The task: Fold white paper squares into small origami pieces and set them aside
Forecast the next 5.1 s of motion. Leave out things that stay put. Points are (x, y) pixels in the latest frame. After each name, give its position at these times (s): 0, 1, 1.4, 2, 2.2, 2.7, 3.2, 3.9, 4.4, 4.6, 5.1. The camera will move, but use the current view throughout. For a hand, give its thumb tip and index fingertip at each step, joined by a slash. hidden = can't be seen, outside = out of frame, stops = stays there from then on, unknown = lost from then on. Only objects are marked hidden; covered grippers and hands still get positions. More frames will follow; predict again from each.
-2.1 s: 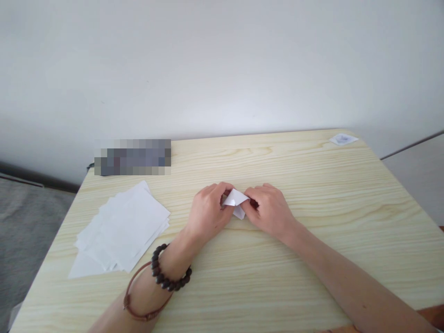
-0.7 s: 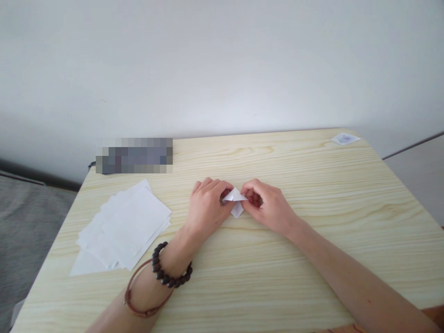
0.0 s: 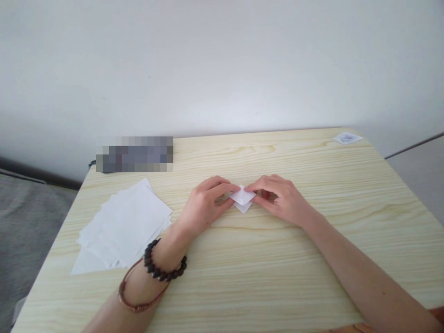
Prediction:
left hand: (233, 197)/(240, 191) (229, 198)/(240, 193) (229, 201)/(241, 193) (231, 195)/(236, 187) (232, 193)/(234, 184) (232, 194)/(236, 186) (239, 202)/(238, 184) (227, 192)/(235, 184) (229, 193)/(236, 185) (229, 193)/(237, 184) (229, 193)/(239, 187)
right hand: (251, 197)/(246, 194) (258, 197)/(243, 200) (257, 198)/(243, 200) (247, 196)/(244, 183) (246, 195)/(245, 182) (245, 194)/(243, 187) (247, 190)/(247, 185) (251, 190)/(246, 188) (252, 190)/(246, 189) (252, 190)/(247, 187) (255, 190)/(245, 190)

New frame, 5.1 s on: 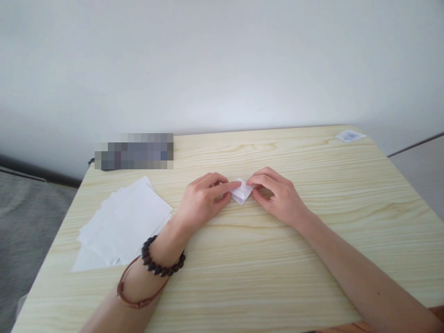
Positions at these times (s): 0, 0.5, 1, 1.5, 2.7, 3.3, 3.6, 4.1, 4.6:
left hand: (229, 191)/(241, 185) (233, 191)/(239, 178) (234, 190)/(239, 181) (236, 194)/(243, 187) (238, 193)/(239, 179) (238, 192)/(240, 181) (239, 194)/(240, 182) (243, 197)/(241, 182) (246, 202)/(241, 181)

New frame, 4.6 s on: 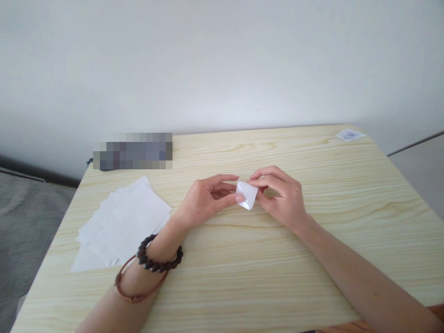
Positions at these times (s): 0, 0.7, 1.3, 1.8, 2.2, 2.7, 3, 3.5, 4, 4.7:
white origami paper: (247, 194) (244, 194) (240, 194) (239, 195) (239, 197) (239, 197) (239, 198) (242, 194) (243, 191) (244, 190)
left hand: (246, 201)/(241, 181) (240, 193)/(243, 180) (240, 191)/(240, 183) (240, 193)/(240, 190) (240, 192)/(241, 190) (240, 189)/(239, 189) (240, 190)/(239, 190) (241, 192)/(239, 187) (240, 195)/(239, 187) (238, 192)/(233, 189)

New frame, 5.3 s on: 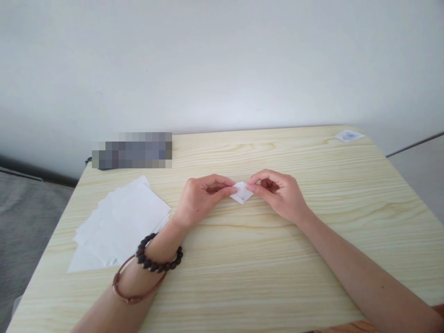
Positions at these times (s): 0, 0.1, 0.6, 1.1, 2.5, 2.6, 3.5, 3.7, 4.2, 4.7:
left hand: (237, 191)/(235, 187) (237, 191)/(235, 187) (237, 189)/(237, 185) (238, 190)/(238, 184) (239, 190)/(239, 189) (237, 189)/(238, 190) (240, 190)/(238, 191) (238, 189)/(238, 190) (237, 193)/(236, 188) (238, 200)/(237, 191)
right hand: (248, 188)/(249, 189) (248, 188)/(248, 189) (250, 186)/(250, 186) (251, 184)/(251, 184) (251, 185)/(247, 178) (250, 185)/(248, 176) (245, 193)/(247, 189) (245, 191)/(245, 191) (245, 188)/(244, 190) (248, 193)/(241, 191)

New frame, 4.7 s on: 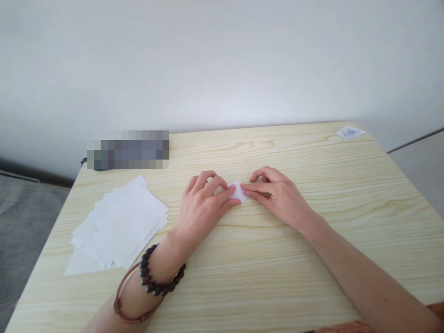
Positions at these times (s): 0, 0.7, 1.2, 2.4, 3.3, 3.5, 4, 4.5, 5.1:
left hand: (237, 199)/(236, 190) (238, 200)/(239, 182) (238, 200)/(239, 182) (239, 201)/(239, 195) (237, 197)/(239, 195) (236, 196)/(238, 194) (234, 195)/(239, 191) (230, 188)/(232, 186) (231, 189)/(237, 185)
right hand: (246, 192)/(240, 190) (249, 190)/(243, 188) (250, 189)/(250, 191) (247, 197)/(242, 194) (248, 196)/(243, 189) (247, 198)/(242, 189) (247, 192)/(242, 195) (247, 186)/(245, 189) (246, 185)/(250, 188)

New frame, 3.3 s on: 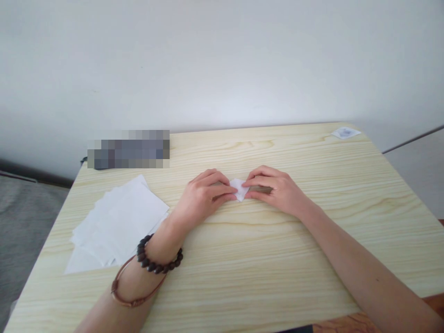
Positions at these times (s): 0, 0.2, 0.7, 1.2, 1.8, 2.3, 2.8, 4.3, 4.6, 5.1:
left hand: (236, 196)/(238, 194) (235, 195)/(237, 193) (233, 193)/(238, 190) (230, 187)/(231, 185) (230, 188)/(236, 184) (230, 187)/(237, 186) (231, 188)/(236, 185) (233, 188)/(238, 185) (234, 201)/(237, 188) (229, 185)/(231, 182)
right hand: (247, 195)/(242, 188) (246, 196)/(241, 188) (246, 190)/(241, 194) (246, 184)/(244, 188) (245, 184)/(249, 187) (249, 182)/(252, 185) (245, 187)/(251, 184) (249, 184)/(250, 184) (255, 185)/(244, 187) (245, 198)/(235, 185)

